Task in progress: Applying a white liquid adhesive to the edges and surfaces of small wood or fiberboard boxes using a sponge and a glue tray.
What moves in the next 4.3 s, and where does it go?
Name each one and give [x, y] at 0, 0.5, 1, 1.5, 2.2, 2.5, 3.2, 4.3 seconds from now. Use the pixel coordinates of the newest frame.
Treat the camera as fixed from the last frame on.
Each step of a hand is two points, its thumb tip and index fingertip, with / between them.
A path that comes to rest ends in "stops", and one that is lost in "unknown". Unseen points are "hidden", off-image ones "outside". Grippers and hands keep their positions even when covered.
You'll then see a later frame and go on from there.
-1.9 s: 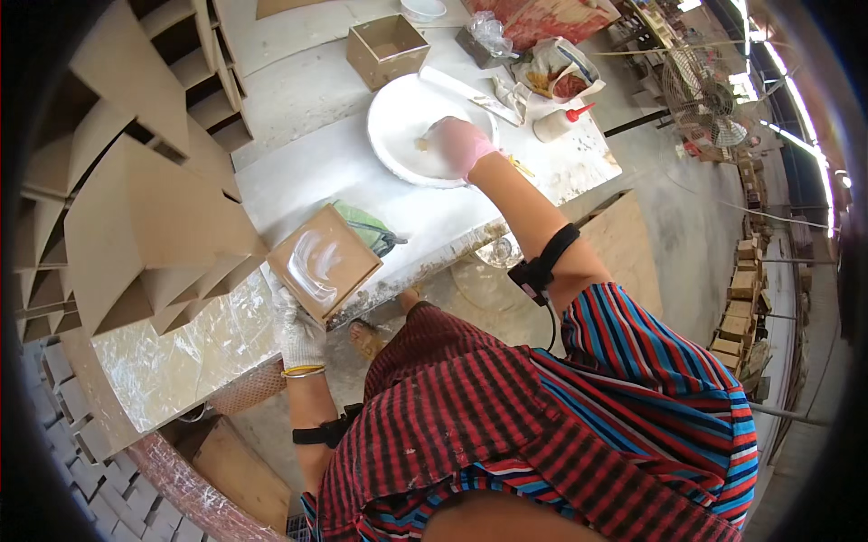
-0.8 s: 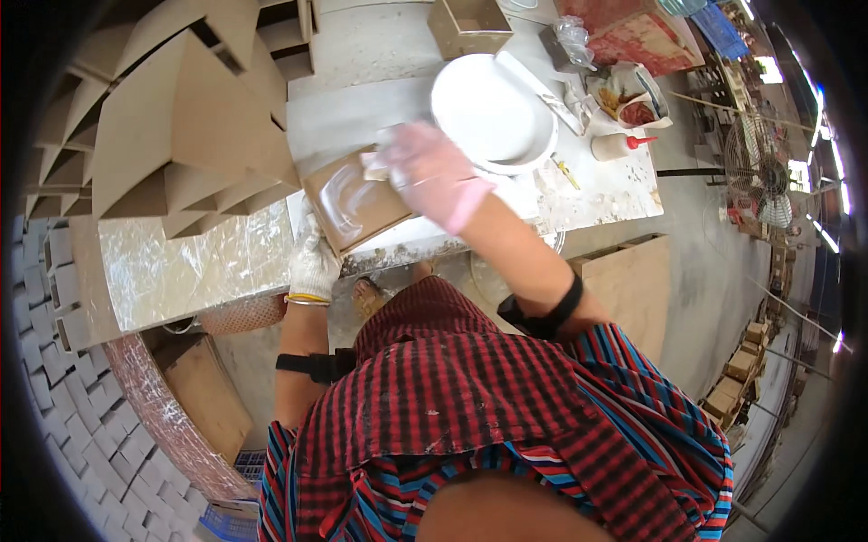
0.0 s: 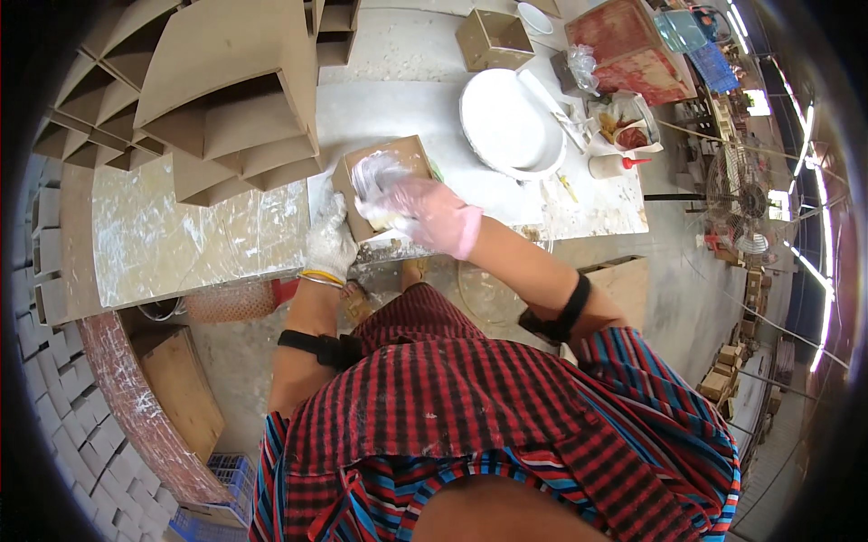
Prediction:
pale yellow sponge: [384, 214] [369, 188] [390, 225] [381, 201] [401, 189] [407, 177] [421, 152] [439, 179]
left hand: [341, 201]/[340, 181] [340, 202]/[337, 182] [346, 200]/[344, 178] [340, 197]/[337, 178] [342, 193]/[343, 177] [340, 190]/[343, 173] [343, 187]/[342, 169] [350, 180]/[336, 165]
right hand: [388, 210]/[362, 190] [371, 190]/[360, 162] [392, 226]/[368, 205] [391, 213]/[364, 193] [420, 208]/[386, 204] [379, 156]/[366, 149] [430, 153]/[431, 144] [458, 185]/[447, 174]

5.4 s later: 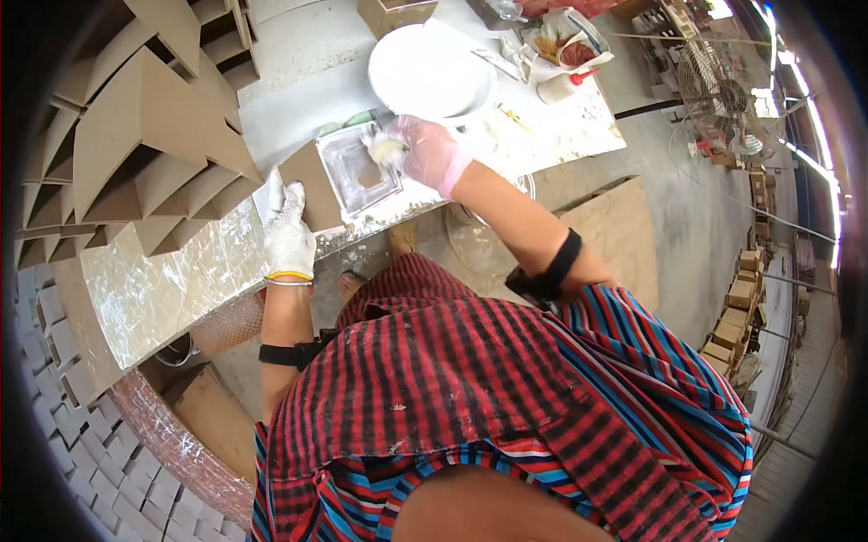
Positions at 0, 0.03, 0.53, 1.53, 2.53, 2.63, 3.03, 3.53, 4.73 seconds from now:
small fiberboard box: [342, 175] [341, 174] [326, 178] [318, 191] [321, 186] [319, 195] [325, 176] [323, 185] [325, 178]
pale yellow sponge: [387, 150] [380, 143] [353, 207] [294, 162] [280, 145] [274, 176] [279, 213] [316, 146] [338, 218]
left hand: [297, 185]/[281, 169] [295, 187]/[279, 171] [287, 194]/[277, 176] [285, 201]/[283, 187] stops
right hand: [400, 178]/[389, 169] [390, 174]/[380, 165] [347, 187]/[338, 171] [302, 178]/[288, 161] [277, 161]/[270, 151] [280, 179]/[267, 174] [294, 204]/[272, 203] [342, 144]/[311, 140] [369, 212]/[348, 210]

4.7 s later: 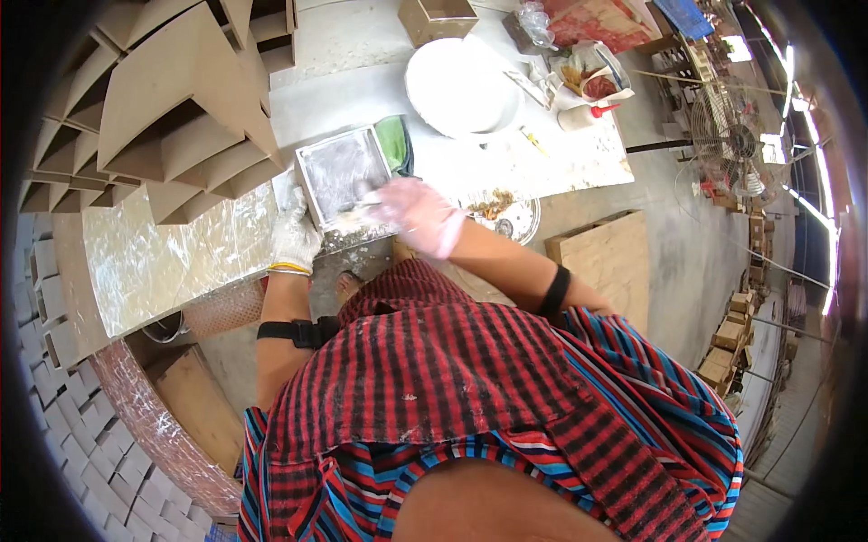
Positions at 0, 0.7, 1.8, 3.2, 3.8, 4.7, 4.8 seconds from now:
small fiberboard box: [343, 176] [335, 181] [297, 222] [334, 182] [337, 210] stops
pale yellow sponge: [355, 217] [363, 142] [321, 103] stops
green cloth: [395, 144] [395, 144] [395, 144] [389, 124] [377, 191] [417, 144] [478, 96]
left hand: [298, 193]/[304, 179] [290, 198]/[295, 184] [255, 241]/[259, 218] [380, 210]/[368, 161] [352, 197]/[337, 119] [342, 177]/[342, 141] [317, 180]/[298, 153]
right hand: [387, 215]/[366, 210] [387, 142]/[380, 131] [354, 125]/[336, 101] [382, 125]/[378, 89] [389, 176]/[384, 125] [413, 167]/[402, 116] [453, 115]/[457, 75]

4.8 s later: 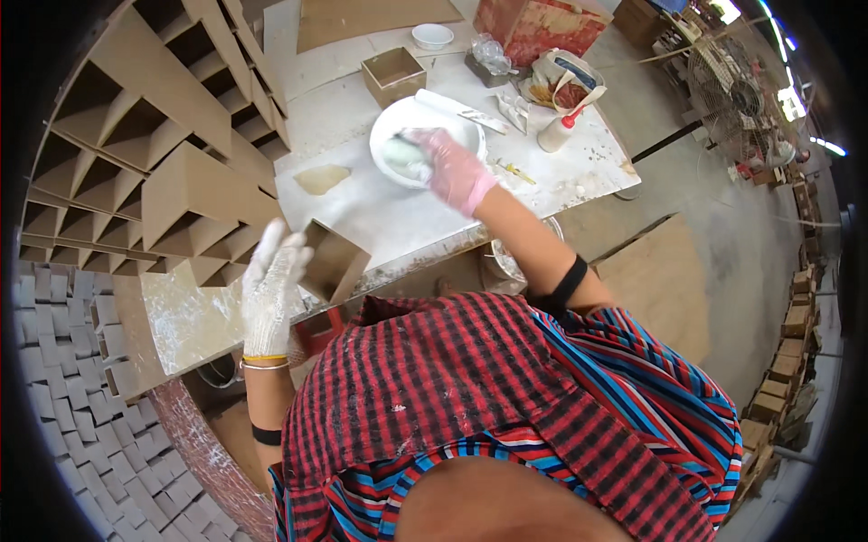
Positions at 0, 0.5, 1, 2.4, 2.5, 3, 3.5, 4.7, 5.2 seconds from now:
small fiberboard box: [330, 262] [330, 262] [330, 262] [345, 236] [340, 231] [346, 239] [353, 222] [351, 239] [350, 238]
green cloth: [404, 154] [423, 154] [428, 149] [380, 221] [356, 256] [380, 247] [328, 272] [350, 189] [385, 228]
left hand: [287, 250]/[283, 230] [289, 297]/[269, 295] [295, 291]/[288, 295] [363, 276]/[323, 236] [360, 279]/[315, 239] [362, 277]/[316, 240] [371, 274]/[336, 250] [336, 255]/[316, 251] [335, 254]/[316, 250]
right hand: [402, 173]/[395, 138] [433, 161]/[428, 146] [438, 156]/[432, 140] [393, 232]/[375, 205] [374, 260]/[349, 240] [408, 249]/[383, 228] [349, 269]/[324, 251] [365, 186]/[341, 179] [402, 239]/[381, 209]

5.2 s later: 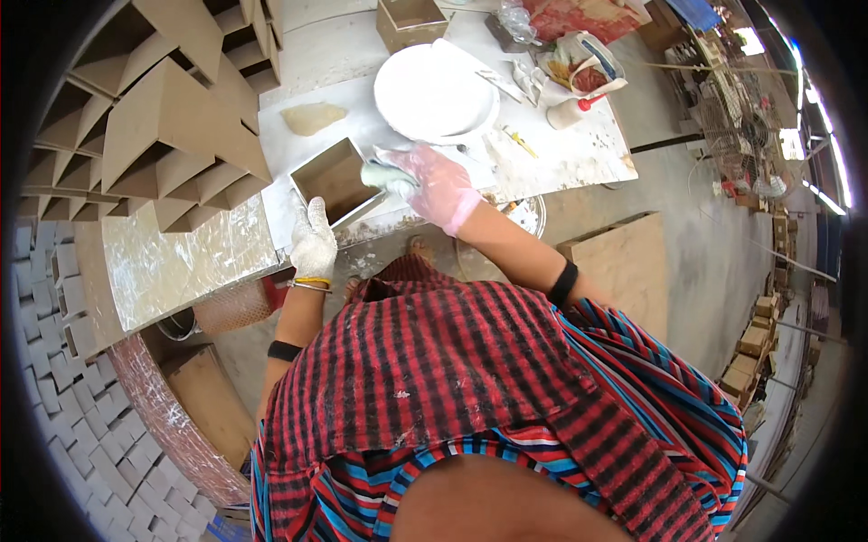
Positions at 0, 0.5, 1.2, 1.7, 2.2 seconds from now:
small fiberboard box: [338, 183] [338, 185] [319, 199] [299, 148] [270, 128]
green cloth: [388, 175] [431, 175] [444, 171] [333, 66] [280, 53]
left hand: [319, 198]/[297, 193] [316, 197]/[289, 178] [330, 211]/[332, 188] [288, 128]/[297, 96] [261, 104]/[276, 70]
right hand: [401, 191]/[384, 154] [430, 187]/[427, 159] [445, 164]/[432, 141] [341, 104]/[349, 26] [307, 78]/outside

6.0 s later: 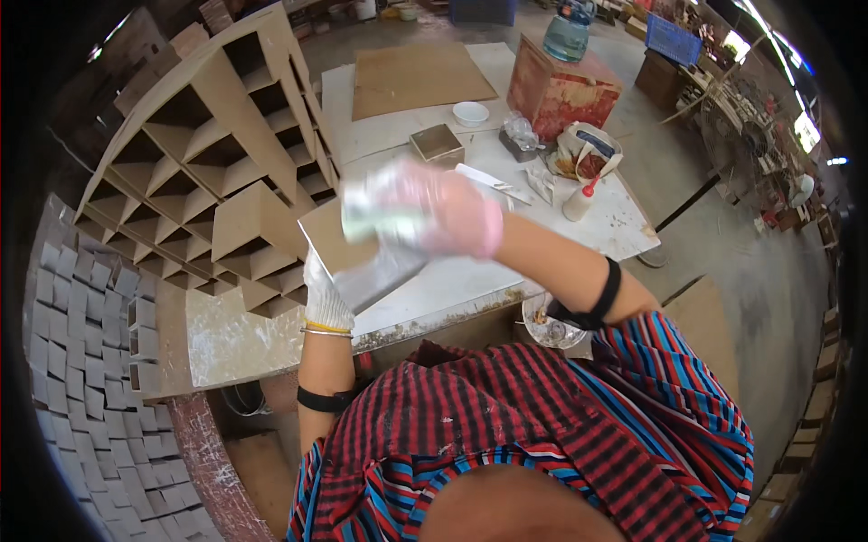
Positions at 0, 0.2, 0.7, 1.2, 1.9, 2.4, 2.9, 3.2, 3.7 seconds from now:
small fiberboard box: [359, 252] [384, 247] [393, 249] [392, 257] [386, 256] [387, 260] [395, 261] [393, 273] [389, 254]
green cloth: [380, 217] [363, 193] [358, 180] [360, 203] [401, 167] [376, 207] [352, 176] [361, 237] [413, 180]
left hand: [330, 221]/[351, 216] [332, 211]/[362, 199] [347, 218]/[376, 209] [350, 224]/[376, 216] [333, 233]/[365, 220] [337, 222]/[373, 210] [348, 241]/[369, 236] [341, 234]/[368, 223] [345, 248]/[363, 235]
right hand: [387, 227]/[351, 216] [376, 220]/[345, 194] [365, 202]/[342, 169] [375, 207]/[346, 177] [407, 186]/[385, 152] [390, 240]/[356, 214] [361, 206]/[324, 177] [381, 257]/[336, 240] [412, 173]/[404, 151]

